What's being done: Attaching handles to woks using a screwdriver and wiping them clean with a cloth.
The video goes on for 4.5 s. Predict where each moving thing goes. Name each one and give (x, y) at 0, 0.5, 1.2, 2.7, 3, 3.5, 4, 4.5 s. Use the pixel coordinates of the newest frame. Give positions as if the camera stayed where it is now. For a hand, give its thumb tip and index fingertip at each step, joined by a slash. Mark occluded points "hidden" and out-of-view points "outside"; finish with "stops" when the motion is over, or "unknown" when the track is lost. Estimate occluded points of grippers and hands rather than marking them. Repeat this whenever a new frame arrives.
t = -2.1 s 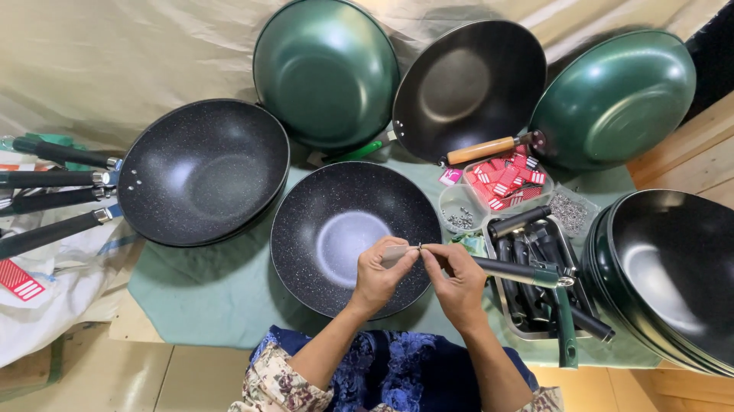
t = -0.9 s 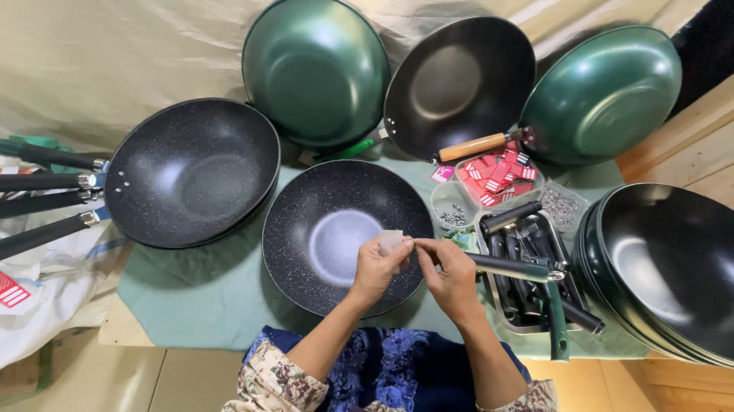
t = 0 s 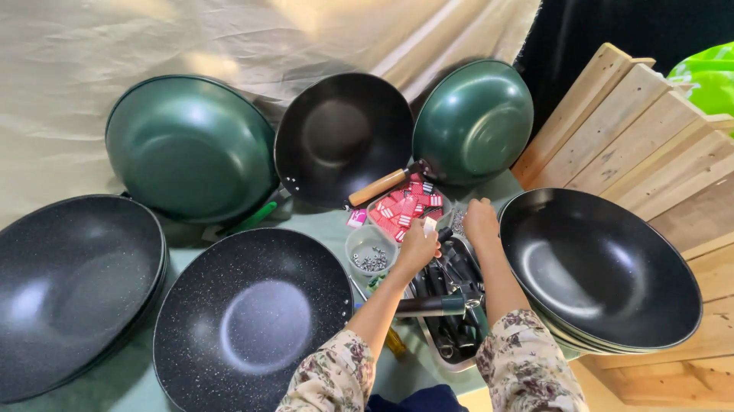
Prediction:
red hang tag with white back: (429, 227) (427, 239) (425, 240) (418, 243) (419, 244) (417, 244) (358, 249) (300, 311)
small metal tag chain: hidden hidden hidden hidden hidden hidden (421, 230) (333, 287)
left hand: (435, 235)/(429, 228) (433, 249)/(429, 240) (429, 249)/(428, 243) (425, 253)/(423, 248) (426, 253)/(424, 249) (424, 254)/(423, 248) (371, 249)/(373, 255) (317, 304)/(322, 302)
right hand: (472, 216)/(472, 213) (468, 229)/(470, 231) (464, 228)/(468, 228) (463, 223)/(466, 225) (466, 221)/(466, 220) (470, 212)/(466, 207) (421, 224)/(417, 214) (336, 284)/(332, 276)

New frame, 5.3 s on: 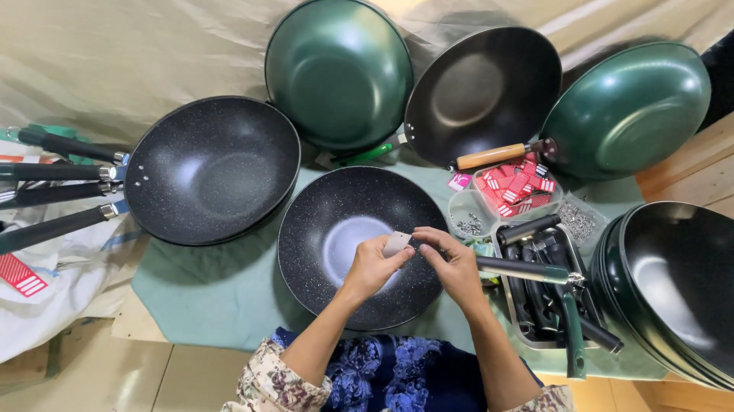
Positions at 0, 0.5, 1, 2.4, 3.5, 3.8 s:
red hang tag with white back: (396, 244) (391, 241) (395, 242) (416, 264) (410, 274) (408, 275)
left hand: (412, 252)/(407, 251) (410, 249)/(406, 251) (408, 242)/(405, 232) (413, 245)/(423, 240) (412, 249)/(415, 247) (412, 251)/(413, 248)
right hand: (421, 244)/(415, 232) (412, 250)/(409, 239) (426, 244)/(425, 240) (426, 244)/(425, 240) (419, 251)/(420, 246) (417, 252)/(418, 247)

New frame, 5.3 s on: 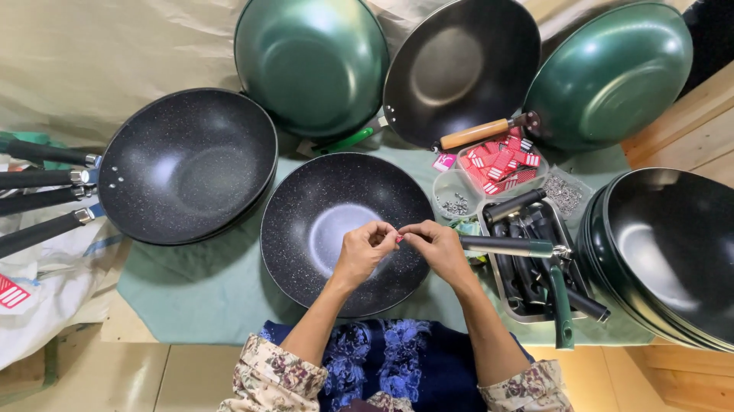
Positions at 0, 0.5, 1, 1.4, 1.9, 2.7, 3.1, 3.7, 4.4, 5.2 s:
red hang tag with white back: (398, 240) (441, 242) (514, 267) (530, 274) (542, 270) (540, 267) (546, 264) (545, 269) (544, 275) (547, 280)
small metal tag chain: (399, 237) (434, 237) (509, 257) (537, 265) (552, 259) (546, 253) (550, 249) (559, 245) (564, 242) hidden
left hand: (397, 235)/(398, 237) (424, 239)/(425, 239) (495, 254)/(494, 255) (524, 273)/(516, 274) (539, 276)/(531, 278) (540, 263)/(533, 267) (542, 256)/(537, 259) (556, 244)/(553, 247) (565, 244)/(558, 248) (553, 247)/(560, 238)
right hand: (405, 235)/(400, 228) (450, 234)/(453, 217) (527, 259)/(535, 248) (551, 262)/(563, 256) (561, 251)/(589, 245) (548, 243)/(554, 238) (554, 247)/(555, 239) (564, 250)/(570, 238) (564, 245)/(571, 239) (557, 249)/(556, 245)

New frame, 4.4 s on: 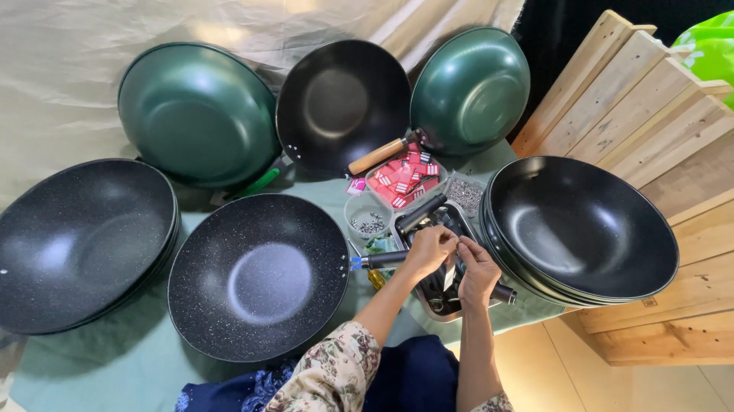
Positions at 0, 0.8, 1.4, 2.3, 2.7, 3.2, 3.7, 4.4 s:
left hand: (459, 242)/(456, 247) (450, 247)/(455, 237) (446, 250)/(456, 230) (450, 251)/(448, 253) stops
right hand: (460, 244)/(465, 236) (454, 248)/(452, 244) (454, 250)/(453, 248) (459, 252)/(459, 245) (458, 252)/(467, 243) (454, 250)/(460, 241) (453, 253)/(453, 243) (456, 256)/(475, 243)

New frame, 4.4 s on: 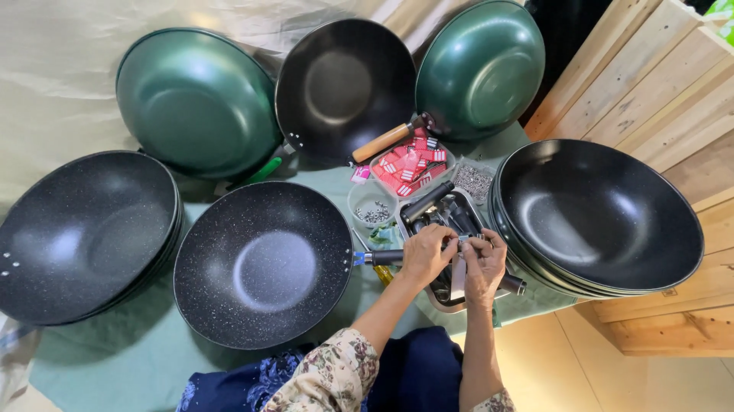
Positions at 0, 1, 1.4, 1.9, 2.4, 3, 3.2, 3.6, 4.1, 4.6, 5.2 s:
speckled wok with green exterior and black handle: (264, 264) (264, 266) (268, 261) (268, 260) (268, 258) (269, 255) (265, 258) (273, 253) (271, 254) (262, 250) (283, 256)
red hang tag with white back: (458, 277) (445, 273) (445, 273) (445, 273) (445, 273) (445, 273) (445, 273) (445, 273) (445, 273) (447, 241) (439, 164)
green patterned cloth: (384, 237) (384, 237) (384, 237) (384, 237) (386, 239) (405, 296) (425, 287) (409, 247) (400, 240) (344, 213) (352, 183)
left hand: (457, 239)/(454, 240) (436, 265)/(432, 247) (385, 268)/(386, 251) (385, 264)/(386, 244) (358, 262)/(359, 252) (355, 272)/(362, 265) (358, 276)/(362, 266) (339, 294)/(340, 269) (336, 293)/(343, 272) (325, 279)/(333, 259) (328, 268)/(332, 243)
right hand: (464, 246)/(483, 232) (478, 246)/(484, 233) (479, 270)/(470, 262) (403, 273)/(391, 268) (395, 257)/(384, 246) (418, 295)/(412, 277) (438, 282)/(440, 261) (409, 253)/(417, 237) (381, 245)/(385, 240) (333, 242)/(334, 234) (339, 206)/(333, 199)

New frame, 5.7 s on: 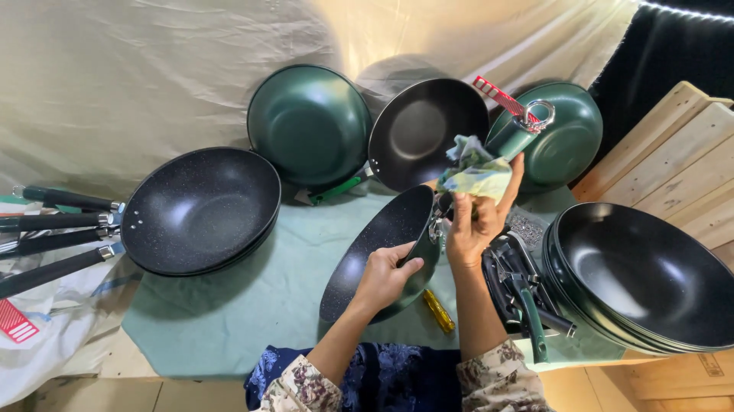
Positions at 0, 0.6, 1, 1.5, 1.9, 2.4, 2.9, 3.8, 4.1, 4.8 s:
speckled wok with green exterior and black handle: (380, 254) (377, 257) (389, 258) (386, 252) (391, 264) (390, 263) (390, 264) (366, 252) (363, 240) (358, 232)
red hang tag with white back: (500, 97) (530, 158) (486, 150) (434, 140) (388, 134) (330, 126) (339, 129) (230, 191) (228, 203) hidden
green patterned cloth: (475, 172) (471, 188) (444, 156) (449, 173) (396, 117) (368, 145) (373, 168) (301, 189) (242, 187) (211, 215)
left hand: (425, 260)/(429, 241) (420, 263)/(422, 245) (413, 256)/(415, 236) (410, 252)/(410, 231) (400, 240)/(400, 223) (393, 240)/(391, 222) (393, 243)/(391, 225) (333, 216)/(339, 239) (327, 228)/(334, 245) (306, 225)/(315, 246)
right hand: (465, 188)/(459, 197) (495, 177)/(479, 156) (486, 135)/(462, 122) (444, 182)/(461, 159) (387, 139)/(407, 122) (356, 158)/(371, 163) (367, 178)/(380, 189) (300, 179)/(299, 192) (249, 200)/(258, 198) (209, 228)/(218, 234)

